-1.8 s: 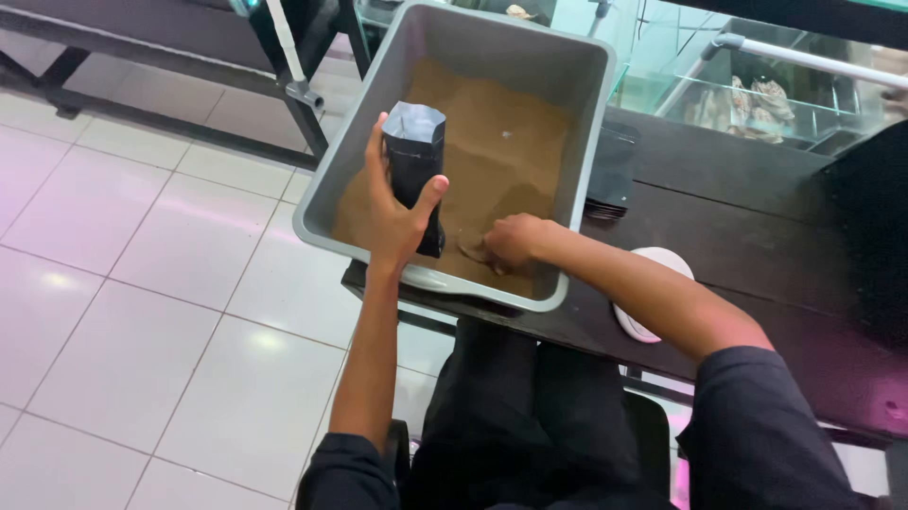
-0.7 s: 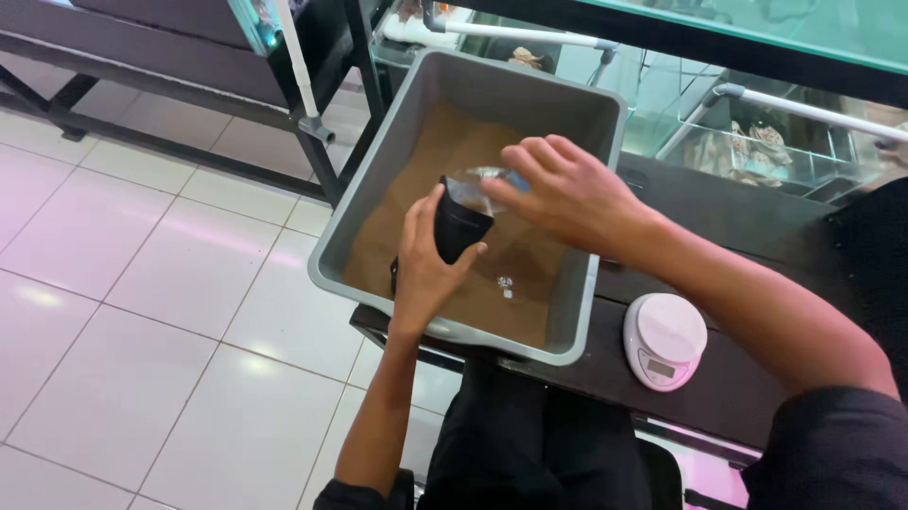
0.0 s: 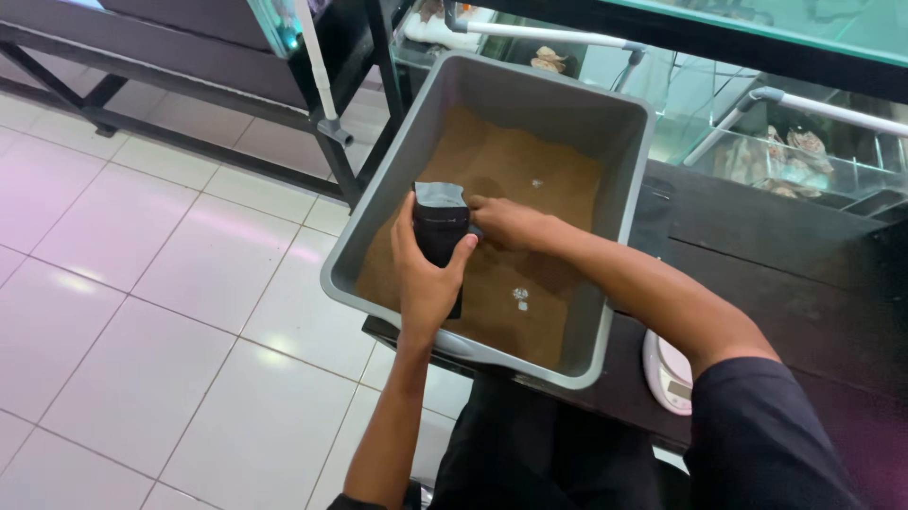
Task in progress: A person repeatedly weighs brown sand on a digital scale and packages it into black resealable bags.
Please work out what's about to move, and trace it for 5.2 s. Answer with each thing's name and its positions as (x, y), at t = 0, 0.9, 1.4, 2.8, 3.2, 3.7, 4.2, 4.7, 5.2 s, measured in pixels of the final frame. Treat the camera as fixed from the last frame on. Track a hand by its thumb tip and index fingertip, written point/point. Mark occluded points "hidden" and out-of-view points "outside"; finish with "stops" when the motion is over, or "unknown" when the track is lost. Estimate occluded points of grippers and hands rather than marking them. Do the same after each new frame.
black resealable pouch: (441, 235) (475, 238) (449, 226) (475, 236) stops
clear plastic bottle scoop with blue cap: (478, 227) (521, 185) (528, 206) (532, 159) (532, 247) (518, 272) (553, 174) (525, 168) (513, 287)
left hand: (473, 236)/(408, 191) (500, 261)/(467, 196) (476, 238)/(423, 186) (497, 256)/(462, 193) stops
right hand: (483, 241)/(472, 231) (548, 193)/(535, 161) (549, 204)/(536, 186) (565, 164)/(547, 150) (530, 256)/(543, 246) (537, 297)/(527, 277) (586, 179)/(569, 144) (562, 175)/(540, 146) (516, 311)/(517, 292)

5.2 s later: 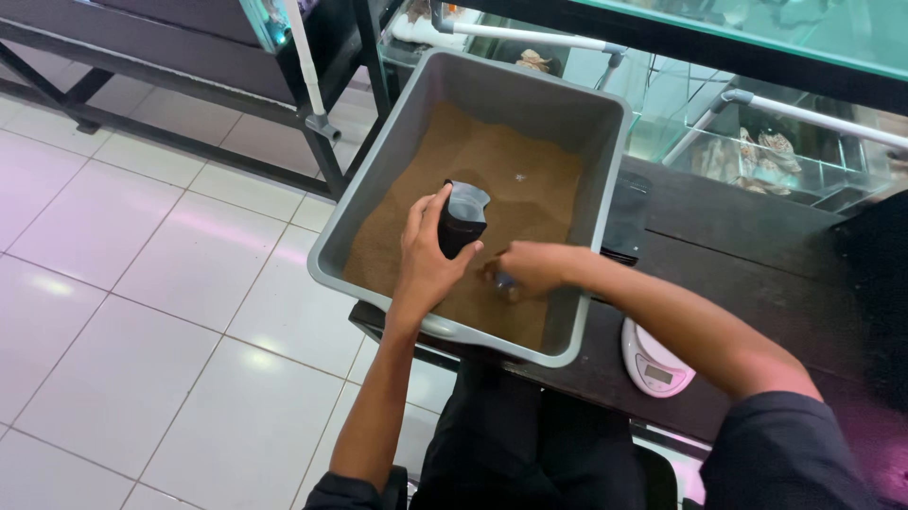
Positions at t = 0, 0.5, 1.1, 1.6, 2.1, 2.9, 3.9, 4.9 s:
clear plastic bottle scoop with blue cap: (498, 278) (548, 167) (523, 166) (499, 275) (548, 179) (526, 212) (533, 171) (495, 272)
right hand: (501, 301)/(502, 283) (575, 175)/(559, 141) (551, 180)/(532, 143) (512, 296)/(508, 281) (572, 186)/(559, 160) (541, 213)/(529, 200) (556, 182)/(537, 151) (502, 288)/(504, 275)

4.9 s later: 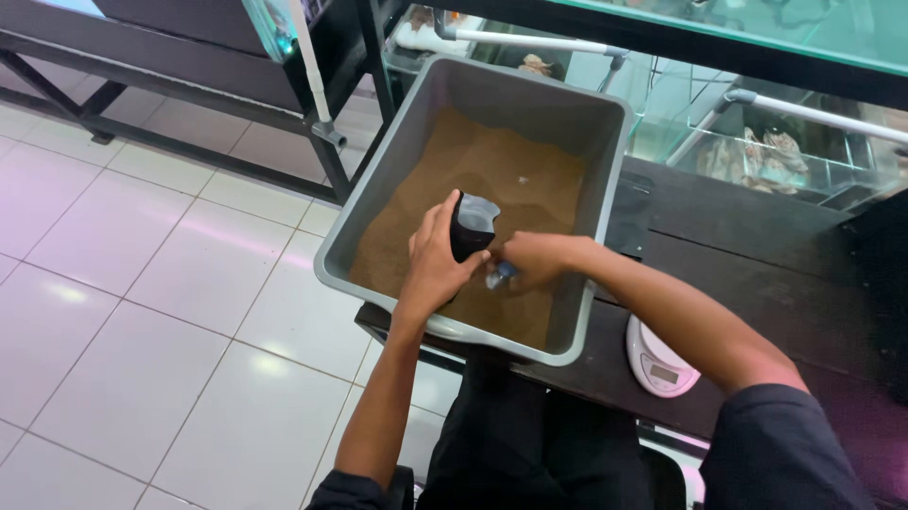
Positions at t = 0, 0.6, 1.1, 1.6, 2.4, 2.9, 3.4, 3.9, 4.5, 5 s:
clear plastic bottle scoop with blue cap: (499, 273) (550, 177) (510, 177) (491, 275) (512, 179) (535, 196) (523, 263) (536, 171) (533, 209) (504, 274)
left hand: (487, 254)/(455, 188) (488, 255)/(457, 188) (488, 257)/(457, 189) (486, 253)/(454, 186) (486, 255)/(454, 187) (485, 255)/(454, 189) (486, 254)/(454, 188) (485, 256)/(454, 188) (485, 255)/(451, 188) (475, 248)/(436, 185)
right hand: (506, 289)/(508, 276) (578, 186)/(561, 154) (547, 194)/(523, 163) (502, 291)/(500, 278) (541, 188)/(525, 162) (565, 198)/(547, 182) (532, 285)/(522, 269) (558, 180)/(546, 153) (555, 225)/(538, 193) (475, 238)/(480, 231)

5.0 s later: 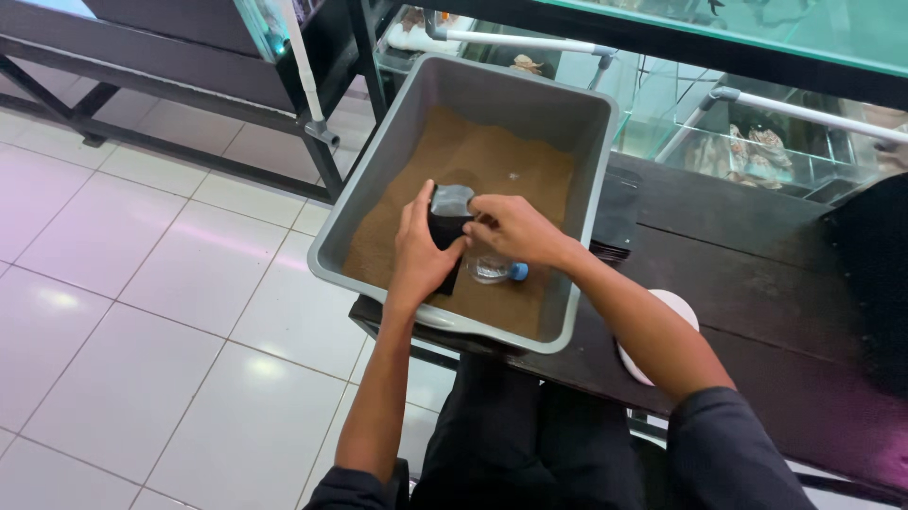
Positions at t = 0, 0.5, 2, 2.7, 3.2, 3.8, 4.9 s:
black resealable pouch: (450, 231) (464, 218) (759, 365) (753, 373) (765, 379) (697, 292) (674, 300)
left hand: (468, 240)/(429, 179) (430, 213)/(427, 211) (736, 340)/(736, 339) (721, 356)/(722, 331) (738, 357)/(738, 354) (658, 285)/(661, 282) (588, 284)/(594, 283)
right hand: (468, 230)/(474, 224) (492, 196)/(494, 187) (721, 372)/(796, 358) (770, 410)/(792, 387) (792, 407)/(783, 400) (734, 313)/(726, 312) (729, 344)/(728, 334)

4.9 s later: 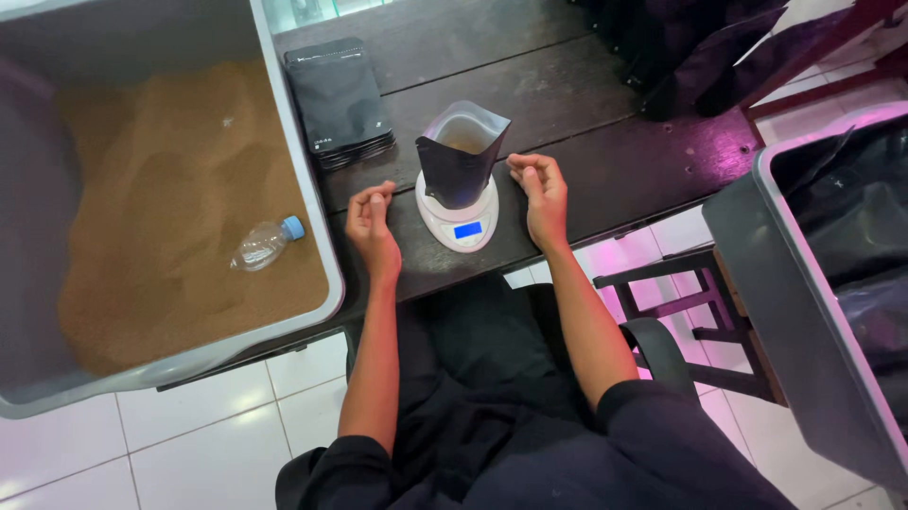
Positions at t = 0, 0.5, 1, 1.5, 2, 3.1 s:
black resealable pouch: (460, 159) (460, 159) (460, 159) (420, 139) (304, 153) (284, 155)
left hand: (377, 195)/(382, 189) (384, 195)/(386, 189) (419, 179)/(412, 166) (387, 165)/(386, 162) (296, 195)/(261, 183) (299, 194)/(264, 192)
right hand: (528, 167)/(522, 157) (521, 167)/(515, 159) (496, 166)/(493, 153) (450, 189)/(463, 141) (354, 206)/(376, 120) (329, 177)/(327, 106)

